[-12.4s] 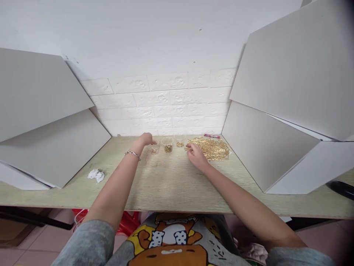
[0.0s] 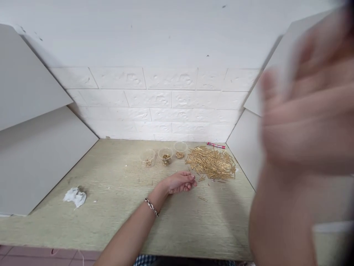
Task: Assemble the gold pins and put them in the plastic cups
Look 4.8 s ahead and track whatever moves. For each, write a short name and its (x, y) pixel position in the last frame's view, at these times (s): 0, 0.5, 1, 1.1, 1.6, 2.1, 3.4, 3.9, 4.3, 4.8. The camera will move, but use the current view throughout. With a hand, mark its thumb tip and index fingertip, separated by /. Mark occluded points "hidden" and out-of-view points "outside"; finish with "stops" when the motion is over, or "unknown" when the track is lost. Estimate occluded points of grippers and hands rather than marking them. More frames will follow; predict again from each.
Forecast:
gold pin: (194, 178) hidden hidden hidden hidden (185, 169) (180, 161) stops
small gold cap: hidden hidden hidden hidden hidden (167, 146) (182, 161) stops
left hand: (195, 176)/(193, 181) (197, 177)/(197, 179) (197, 178)/(197, 179) (196, 178)/(196, 178) (195, 181)/(195, 178) (188, 166)/(189, 173) (182, 162)/(182, 164) (179, 160)/(180, 162) (180, 159)/(181, 162) (182, 161)/(182, 166)
right hand: (233, 134)/(198, 141) (166, 153)/(164, 151) (166, 156)/(165, 153) (165, 156)/(165, 153) (165, 155)/(165, 154) (167, 147)/(168, 150) (183, 162)/(178, 160) (181, 162)/(179, 161) (184, 159)/(185, 168) (182, 160)/(182, 161)

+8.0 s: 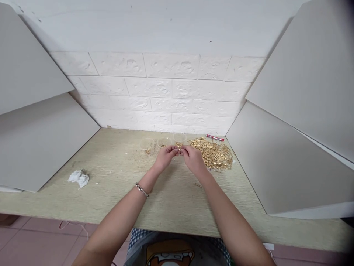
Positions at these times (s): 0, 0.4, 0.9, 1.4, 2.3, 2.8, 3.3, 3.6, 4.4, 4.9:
right hand: (183, 150)/(178, 151) (182, 150)/(179, 149) (183, 150)/(179, 151) (182, 150)/(178, 151) (179, 151)/(177, 151) (178, 152)/(175, 147) (178, 152)/(175, 151) (181, 150)/(178, 150) (178, 151)/(178, 151) (176, 155)/(174, 155)

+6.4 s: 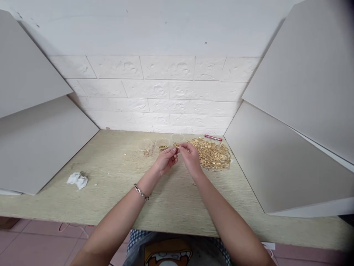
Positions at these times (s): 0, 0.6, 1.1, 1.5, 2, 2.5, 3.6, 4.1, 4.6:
right hand: (181, 148)/(179, 147) (179, 150)/(177, 149) (180, 148)/(179, 149) (180, 149)/(179, 150) (180, 150)/(178, 151) stops

